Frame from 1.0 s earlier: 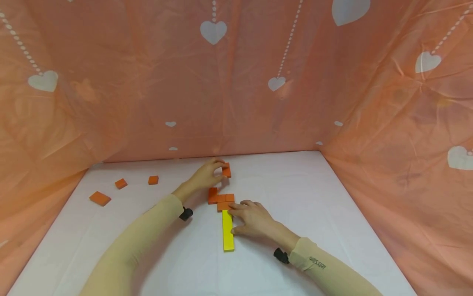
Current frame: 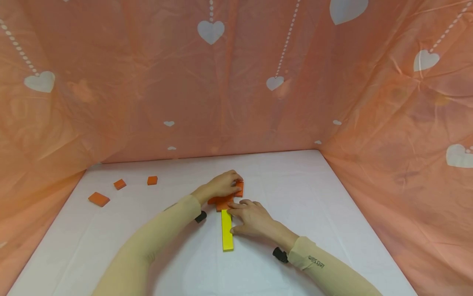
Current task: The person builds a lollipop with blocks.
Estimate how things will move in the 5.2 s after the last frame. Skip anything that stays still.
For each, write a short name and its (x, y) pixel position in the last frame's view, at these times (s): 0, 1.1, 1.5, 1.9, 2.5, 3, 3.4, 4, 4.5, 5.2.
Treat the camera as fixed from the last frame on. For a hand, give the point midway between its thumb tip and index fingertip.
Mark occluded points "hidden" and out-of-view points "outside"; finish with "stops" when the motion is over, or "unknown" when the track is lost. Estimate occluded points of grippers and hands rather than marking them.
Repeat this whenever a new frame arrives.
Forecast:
small orange square block: (152, 180) (152, 180) (152, 180) (152, 180) (152, 180) (152, 180) (152, 180) (153, 179) (158, 177) (198, 175)
left hand: (239, 186) (237, 190) (237, 191) (237, 191) (231, 180) (193, 173) (157, 176) (151, 179) (157, 177) (197, 176)

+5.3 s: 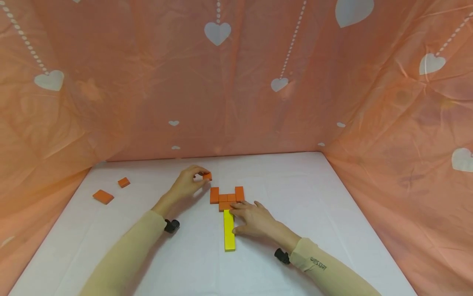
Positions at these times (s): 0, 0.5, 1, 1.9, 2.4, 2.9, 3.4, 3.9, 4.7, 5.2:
small orange square block: (207, 176) (224, 183) (225, 187) stops
left hand: (207, 177) (224, 184) (226, 188) (225, 190) (224, 190) (224, 188) (191, 174) (143, 173) (123, 180) (122, 182)

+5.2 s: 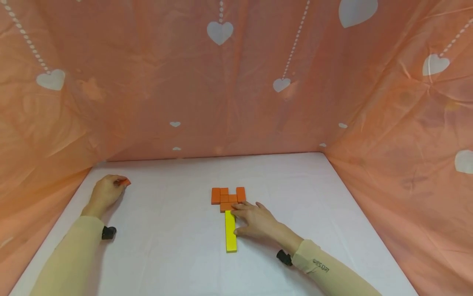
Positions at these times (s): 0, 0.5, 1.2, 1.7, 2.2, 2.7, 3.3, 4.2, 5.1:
small orange square block: (125, 183) (143, 176) (202, 176) (228, 186) (232, 190) stops
left hand: (122, 182) (143, 177) (200, 178) (227, 188) (231, 191) (231, 191) (231, 193) (233, 193) (215, 185)

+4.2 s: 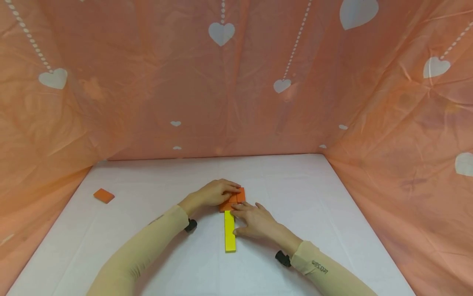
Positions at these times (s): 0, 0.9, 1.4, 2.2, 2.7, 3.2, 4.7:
orange rectangular block: (103, 196) (103, 196) (103, 196) (104, 195) (107, 197) (112, 197) (207, 172)
left hand: (233, 193) (215, 185) (166, 182) (106, 192) (104, 196) (109, 197) (204, 174)

